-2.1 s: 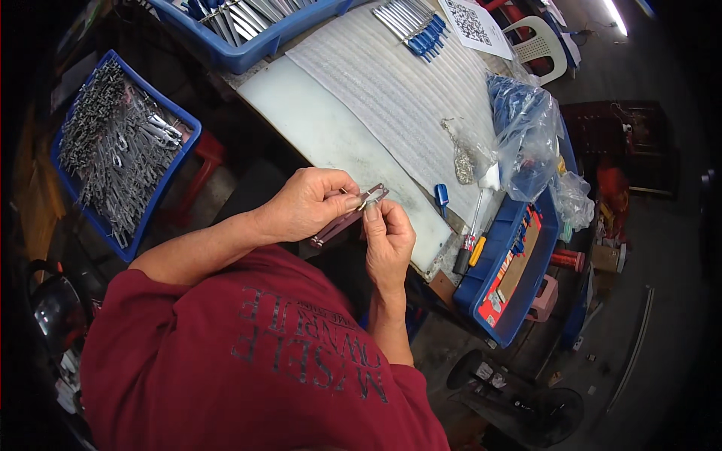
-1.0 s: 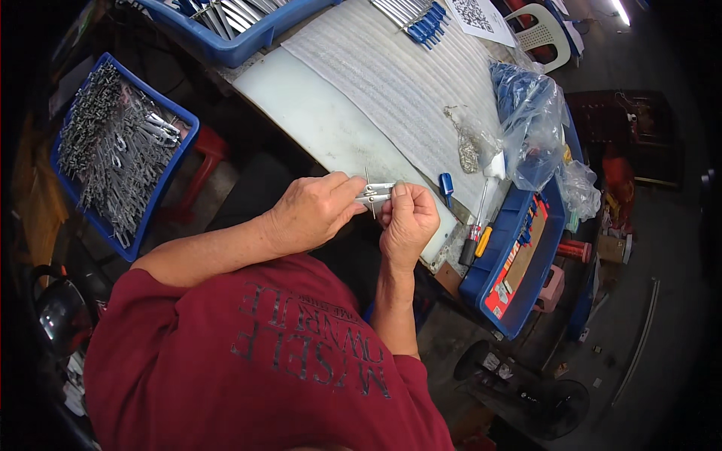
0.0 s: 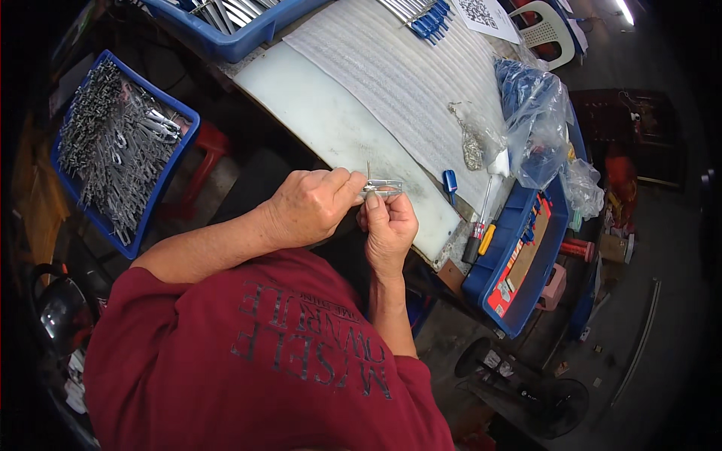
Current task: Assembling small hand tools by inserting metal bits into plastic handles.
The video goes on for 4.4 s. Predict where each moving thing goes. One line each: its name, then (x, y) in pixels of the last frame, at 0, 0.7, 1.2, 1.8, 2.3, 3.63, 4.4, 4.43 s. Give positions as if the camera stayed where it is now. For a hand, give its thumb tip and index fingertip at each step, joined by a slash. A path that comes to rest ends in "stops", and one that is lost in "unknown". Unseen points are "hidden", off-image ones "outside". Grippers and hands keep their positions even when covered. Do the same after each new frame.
metal compass legs with cross screw: (375, 188) (376, 187) (376, 188) (376, 196) (365, 222) (371, 208) (404, 192) (403, 191)
left hand: (352, 198)/(358, 181) (356, 197)/(360, 181) (356, 197)/(361, 180) (356, 203)/(362, 186) (344, 231)/(353, 226) (349, 214)/(358, 196) (382, 194)/(395, 177) (382, 194)/(395, 177)
right hand: (371, 194)/(370, 195) (374, 195)/(371, 197) (376, 197)/(371, 197) (394, 202)/(392, 195) (384, 228)/(394, 216) (404, 206)/(391, 216) (445, 201)/(434, 202) (437, 201)/(427, 202)

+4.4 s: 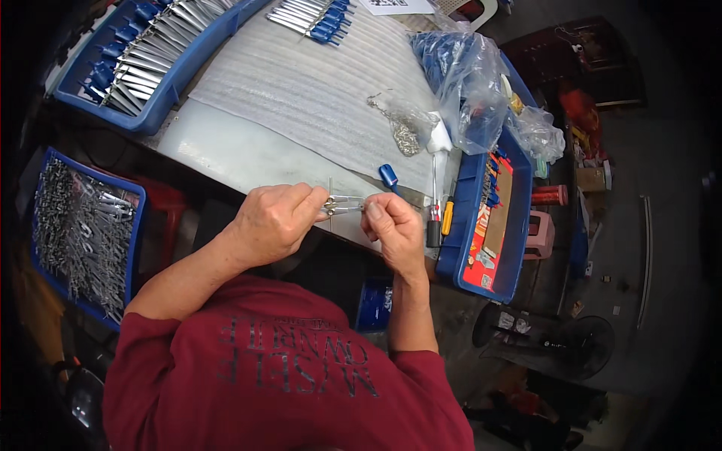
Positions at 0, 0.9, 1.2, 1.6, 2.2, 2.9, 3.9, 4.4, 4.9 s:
metal compass legs with cross screw: (336, 205) (329, 216) (329, 210) (313, 178) (310, 182) (315, 180) (317, 222) (311, 226) (310, 232)
blue plastic handle cap: hidden hidden hidden hidden hidden (467, 121) (375, 208) (360, 222) (355, 231)
left hand: (317, 215)/(321, 196) (311, 227)/(315, 207) (309, 222)/(314, 204) (295, 189)/(296, 178) (292, 193)/(294, 180) (296, 191)/(297, 179) (297, 234)/(300, 217) (294, 238)/(294, 224) (289, 243)/(293, 227)
right hand: (373, 203)/(366, 207) (370, 207)/(354, 215) (385, 200)/(371, 206) (489, 135)/(481, 136) (450, 128)/(444, 125) (464, 127)/(463, 127) (400, 191)/(388, 194) (384, 218)/(377, 210) (375, 233)/(370, 221)

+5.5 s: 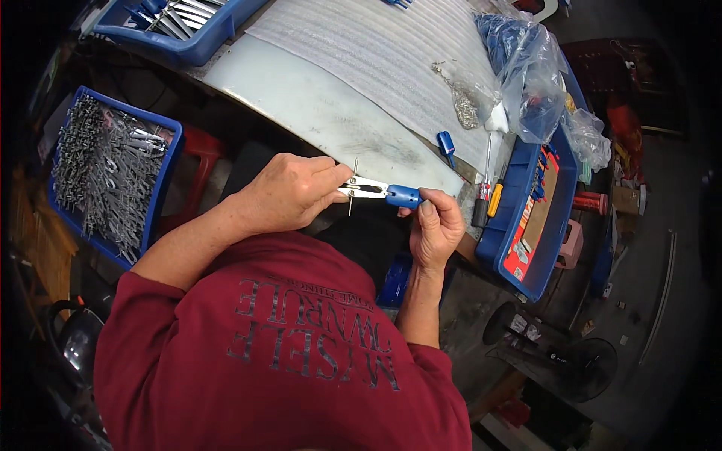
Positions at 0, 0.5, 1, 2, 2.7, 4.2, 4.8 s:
metal compass legs with cross screw: (360, 187) (354, 193) (353, 199) (352, 209) (353, 209) (355, 202) (355, 200)
blue plastic handle cap: (403, 197) (382, 199) (380, 204) (377, 213) (374, 213) (379, 203) (380, 203)
left hand: (336, 197)/(339, 181) (335, 204)/(338, 187) (340, 209)/(338, 191) (335, 218)/(343, 199) (337, 218)/(344, 199) (340, 212)/(342, 195) (341, 211)/(340, 196)
right hand: (423, 204)/(423, 189) (402, 207)/(401, 192) (380, 215)/(395, 189) (374, 227)/(391, 203) (367, 229)/(384, 198) (377, 219)/(391, 190) (377, 217)/(391, 189)

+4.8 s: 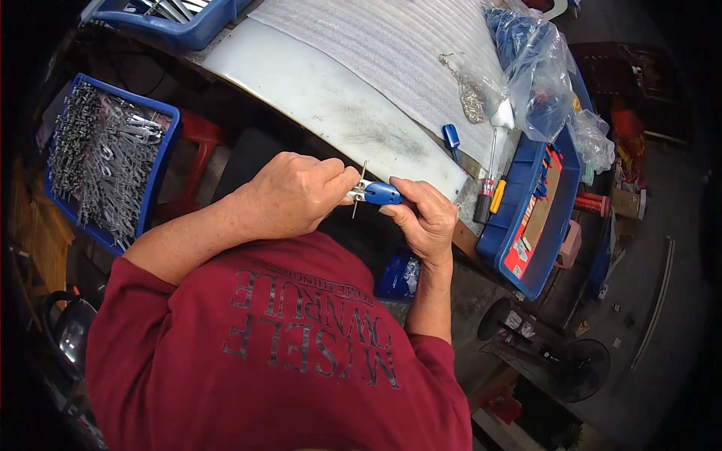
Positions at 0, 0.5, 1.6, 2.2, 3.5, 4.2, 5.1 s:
metal compass legs with cross screw: (358, 191) (362, 179) (367, 128) (366, 130) hidden (366, 133) (366, 131)
blue plastic handle cap: (382, 194) (385, 183) (391, 129) (391, 132) hidden (390, 135) (390, 135)
left hand: (343, 201)/(342, 185) (346, 191)/(348, 173) (356, 136)/(355, 124) (356, 139)/(354, 128) unknown
right hand: (379, 208)/(394, 180) (381, 199)/(397, 170) (459, 81)/(459, 78) (459, 83)/(458, 81) (453, 91)/(452, 93) (418, 136)/(420, 144) (426, 138)/(427, 144)

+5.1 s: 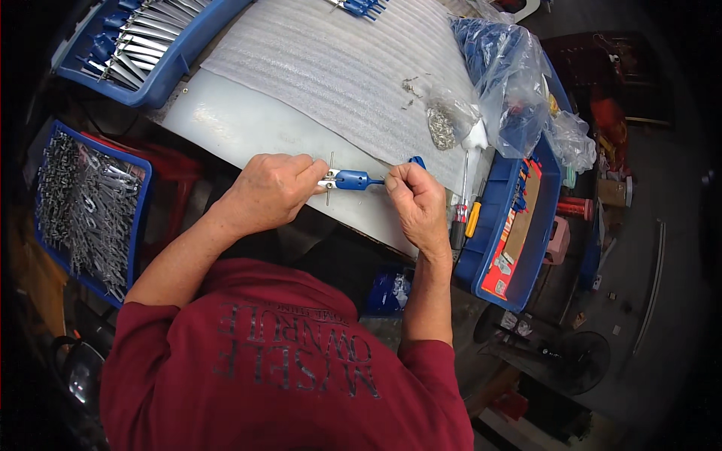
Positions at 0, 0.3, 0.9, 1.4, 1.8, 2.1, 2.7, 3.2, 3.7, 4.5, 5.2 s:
right hand: (390, 178)/(392, 184) (379, 184)/(384, 189) (369, 183)/(375, 183) (366, 180)/(371, 184) (373, 176)/(382, 179) (416, 118)/(419, 120) (409, 107)/(411, 113) (414, 106)/(417, 114) (410, 103)/(414, 105) (411, 106)/(411, 115) (414, 107)/(417, 108)

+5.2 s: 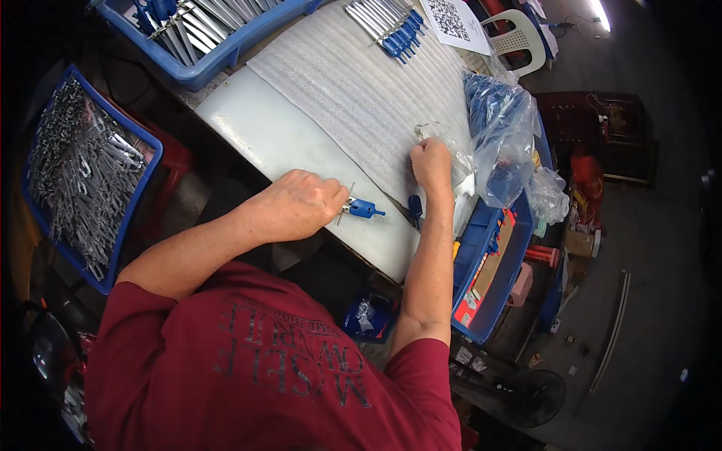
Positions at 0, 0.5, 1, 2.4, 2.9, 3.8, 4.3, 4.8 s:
metal compass legs with cross screw: (345, 205) (346, 206) (346, 205) (346, 203) (346, 203) (347, 200) (357, 219) (359, 224)
blue plastic handle cap: (362, 209) (362, 209) (363, 209) (361, 206) (361, 206) (365, 205) (371, 223) (377, 227)
left hand: (332, 210)/(329, 201) (331, 209)/(329, 201) (331, 210)/(329, 201) (330, 204)/(327, 200) (330, 204)/(327, 200) (332, 202)/(329, 196) (337, 223)/(332, 218) (338, 230)/(334, 222)
right hand: (419, 149)/(420, 150) (418, 146)/(420, 154) (417, 148)/(423, 151) (372, 210)/(377, 214) (371, 210)/(375, 214) (386, 206)/(391, 204) (386, 217)/(380, 225) (394, 220)/(391, 225)

